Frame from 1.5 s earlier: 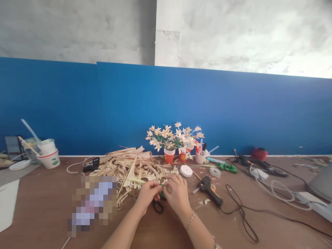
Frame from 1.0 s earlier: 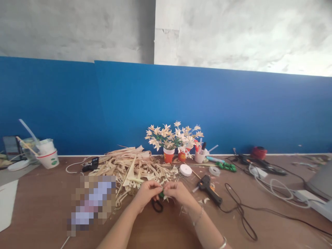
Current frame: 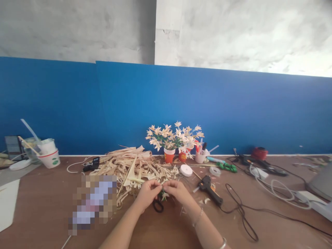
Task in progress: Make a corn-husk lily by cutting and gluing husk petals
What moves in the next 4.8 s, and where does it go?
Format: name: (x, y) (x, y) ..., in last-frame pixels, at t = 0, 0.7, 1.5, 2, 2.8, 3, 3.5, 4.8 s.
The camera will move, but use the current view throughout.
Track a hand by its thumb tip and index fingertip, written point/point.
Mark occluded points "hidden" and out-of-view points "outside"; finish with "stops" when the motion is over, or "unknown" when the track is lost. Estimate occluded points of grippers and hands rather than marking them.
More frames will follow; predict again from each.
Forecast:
right hand: (163, 188)/(163, 190) (166, 190)/(164, 194) (164, 191)/(163, 193) (166, 185)/(164, 187) (161, 188)/(163, 194) (162, 190)/(163, 195) (161, 190)/(163, 194) (163, 187)/(159, 182)

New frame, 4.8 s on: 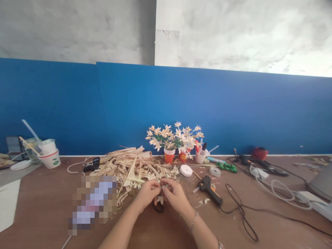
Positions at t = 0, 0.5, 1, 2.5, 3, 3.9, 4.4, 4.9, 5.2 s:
corn-husk lily with green stem and leaves: (160, 193) (163, 191) (162, 189) (164, 185) (164, 182) (166, 180) (162, 181) (165, 182) (165, 182)
black hot glue gun: (209, 188) (209, 188) (209, 188) (209, 188) (209, 188) (213, 179) (175, 187) (172, 191) (172, 190)
left hand: (163, 187)/(160, 191) (165, 191)/(165, 191) (163, 187)/(164, 188) (160, 185)/(161, 186) (159, 182)/(159, 184) (161, 183)/(161, 184) (160, 183)/(160, 187) stops
right hand: (163, 187)/(159, 182) (163, 184)/(165, 187) (163, 184)/(165, 186) (171, 188)/(168, 187) (193, 172)/(187, 175) (214, 185)/(216, 181) (171, 189)/(173, 191) (170, 195)/(171, 196) (170, 194)/(171, 196)

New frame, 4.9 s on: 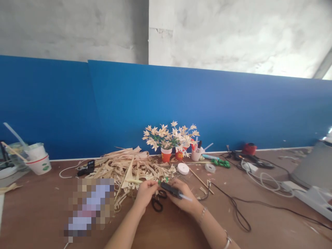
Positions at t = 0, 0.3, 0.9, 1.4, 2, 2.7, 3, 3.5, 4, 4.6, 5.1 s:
black hot glue gun: (171, 190) (171, 189) (172, 191) (195, 178) (201, 181) (204, 186) stops
left hand: (158, 185)/(159, 187) (159, 185)/(160, 187) (158, 184)/(159, 186) (154, 181)/(155, 181) (155, 181)/(155, 181) (159, 185)/(160, 186) (157, 185)/(159, 183) (157, 186)/(159, 185) (157, 185)/(159, 187) stops
right hand: (168, 193)/(169, 195) (168, 193)/(169, 194) (170, 193)/(170, 195) (198, 186)/(195, 180) (205, 190)/(206, 178) (163, 183)/(161, 184) stops

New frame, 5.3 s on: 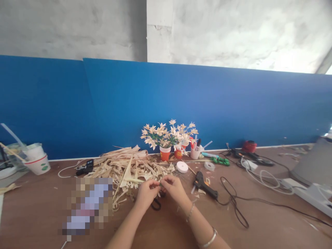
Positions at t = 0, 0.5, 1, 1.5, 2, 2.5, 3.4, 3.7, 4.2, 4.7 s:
corn-husk lily with green stem and leaves: (160, 185) (160, 186) (152, 179) (153, 174) (150, 171) (147, 167) (152, 171) (149, 172) (148, 178) (151, 181)
black-handled scissors: (156, 201) (156, 201) (156, 201) (154, 196) (162, 192) stops
left hand: (161, 187)/(161, 187) (161, 184)/(160, 189) (150, 175)/(149, 179) (149, 174)/(149, 175) (147, 174)/(147, 173) (144, 173)/(142, 173) (149, 177)/(147, 177) (146, 178)/(146, 169) (147, 176)/(145, 175) (150, 179)/(148, 178)
right hand: (160, 181)/(161, 185) (160, 181)/(159, 182) (163, 187)/(160, 187) (163, 200)/(157, 194) (166, 197)/(162, 191) (160, 198)/(159, 190) (158, 196)/(157, 188) stops

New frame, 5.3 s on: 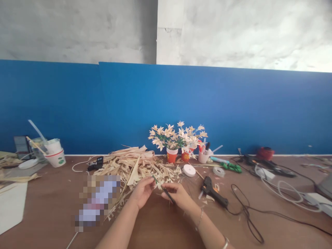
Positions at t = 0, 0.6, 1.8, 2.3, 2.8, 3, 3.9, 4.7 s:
corn-husk lily with green stem and leaves: (157, 183) (158, 182) (160, 185) (160, 186) (156, 181) (155, 176) stops
black-handled scissors: (168, 194) (167, 194) (169, 192) (169, 193) (171, 192) (169, 195) (169, 204) (169, 204)
small corn-husk lily blossom: hidden hidden hidden hidden hidden hidden (167, 189) (166, 196)
left hand: (155, 179)/(153, 179) (155, 179)/(153, 179) (159, 183)/(156, 185) (160, 186)/(158, 187) (152, 180)/(151, 178) (153, 177)/(151, 177) (166, 184)/(164, 182) (166, 185)/(162, 190)
right hand: (161, 197)/(160, 190) (160, 196)/(160, 189) (163, 196)/(164, 191) (163, 196)/(163, 190) (172, 193)/(172, 187) (173, 198)/(171, 192) (168, 186)/(167, 188) (163, 189)/(164, 193)

